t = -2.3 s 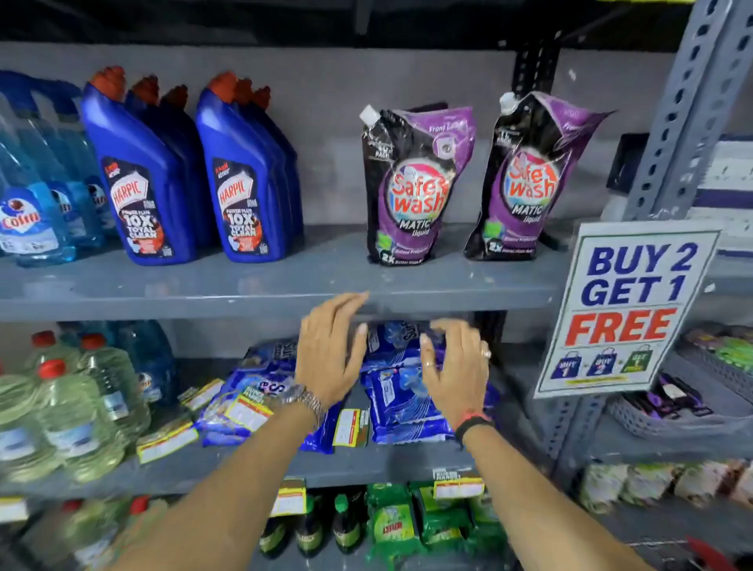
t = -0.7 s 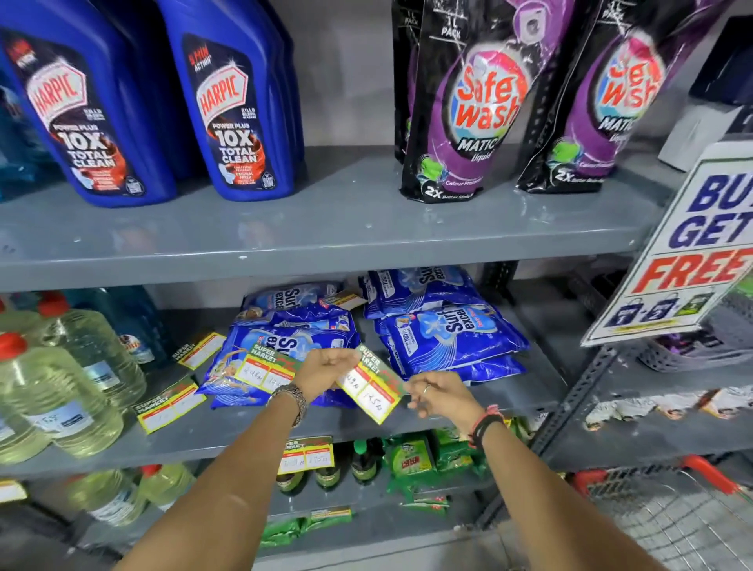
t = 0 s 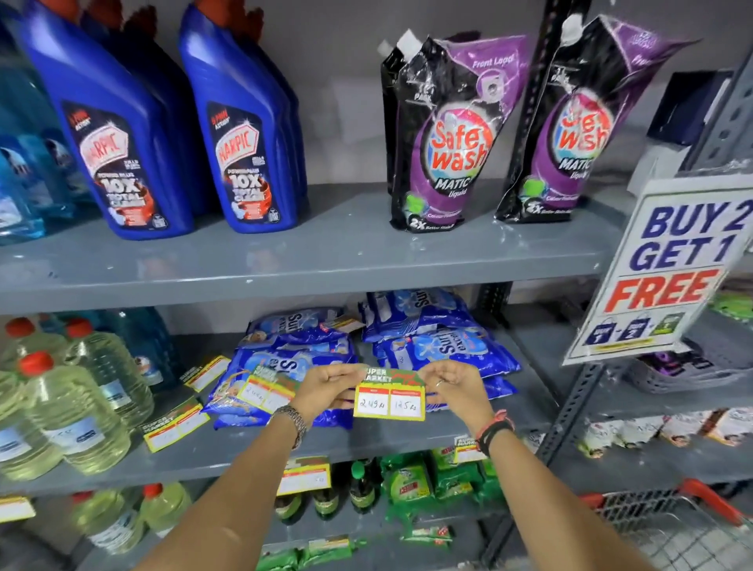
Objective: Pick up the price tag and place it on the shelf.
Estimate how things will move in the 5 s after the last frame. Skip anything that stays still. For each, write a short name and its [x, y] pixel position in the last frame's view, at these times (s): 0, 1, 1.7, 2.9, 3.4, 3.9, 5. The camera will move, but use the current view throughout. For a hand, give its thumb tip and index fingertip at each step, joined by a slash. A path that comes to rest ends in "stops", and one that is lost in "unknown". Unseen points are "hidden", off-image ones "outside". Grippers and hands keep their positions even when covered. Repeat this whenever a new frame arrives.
yellow supermarket price tag: [391, 394] [516, 287] [510, 285] [513, 293] stops
yellow supermarket price tag: [267, 390] [267, 390] [267, 390] [264, 389] [271, 393] [251, 382] [177, 310]
left hand: [363, 374]/[367, 368] [506, 266]/[500, 269] [506, 258]/[490, 249] [201, 389]/[213, 385] [253, 367]/[252, 371] [222, 368]/[223, 359] [129, 287]/[130, 286]
right hand: [421, 377]/[420, 376] [549, 258]/[558, 263] [526, 261]/[551, 237] [303, 389]/[303, 395] [289, 383]/[303, 384] [274, 361]/[277, 361] [203, 288]/[199, 283]

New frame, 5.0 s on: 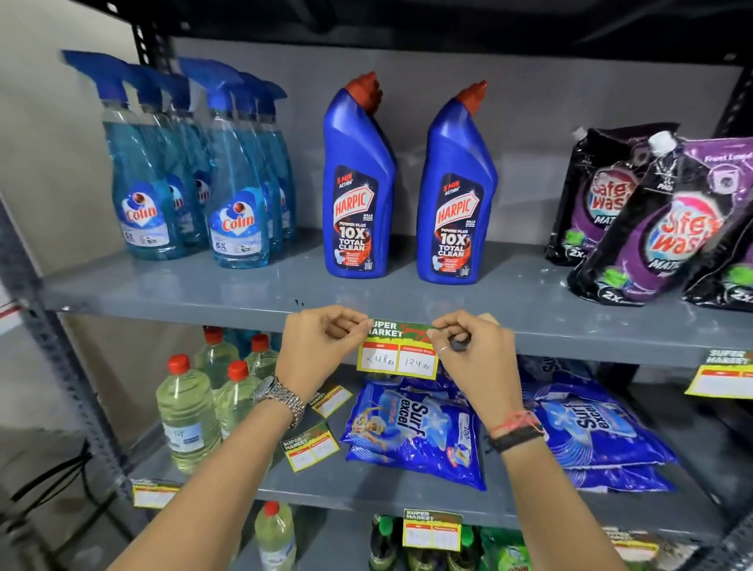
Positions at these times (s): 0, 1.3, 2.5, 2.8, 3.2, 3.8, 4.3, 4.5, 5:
yellow supermarket price tag: [309, 446] [309, 446] [314, 444] [317, 422] [326, 410] [148, 359] [148, 329] stops
left hand: [370, 323]/[367, 322] [328, 324]/[334, 310] [287, 451]/[292, 454] [277, 416]/[290, 428] [290, 386]/[296, 389] [104, 326]/[109, 326] [102, 299]/[112, 300] [104, 298]/[107, 300] [98, 301]/[107, 302]
right hand: [431, 333]/[431, 329] [441, 335]/[429, 314] [329, 413]/[325, 417] [338, 400]/[336, 399] [351, 386]/[351, 382] [173, 340]/[167, 336] [179, 311]/[168, 306] stops

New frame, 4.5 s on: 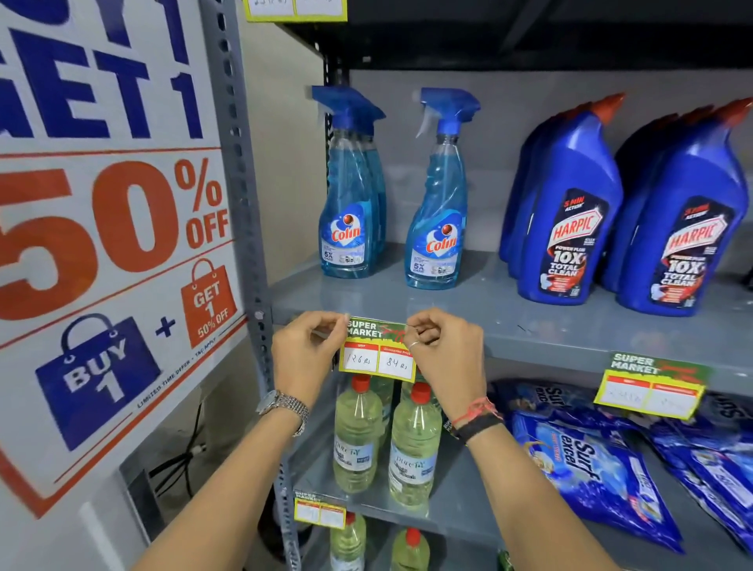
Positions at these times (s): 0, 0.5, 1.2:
left hand: [345, 316]/[346, 318] [342, 318]/[345, 319] [367, 318]/[369, 310]
right hand: [413, 334]/[404, 328] [412, 334]/[406, 333] [372, 323]/[394, 309]

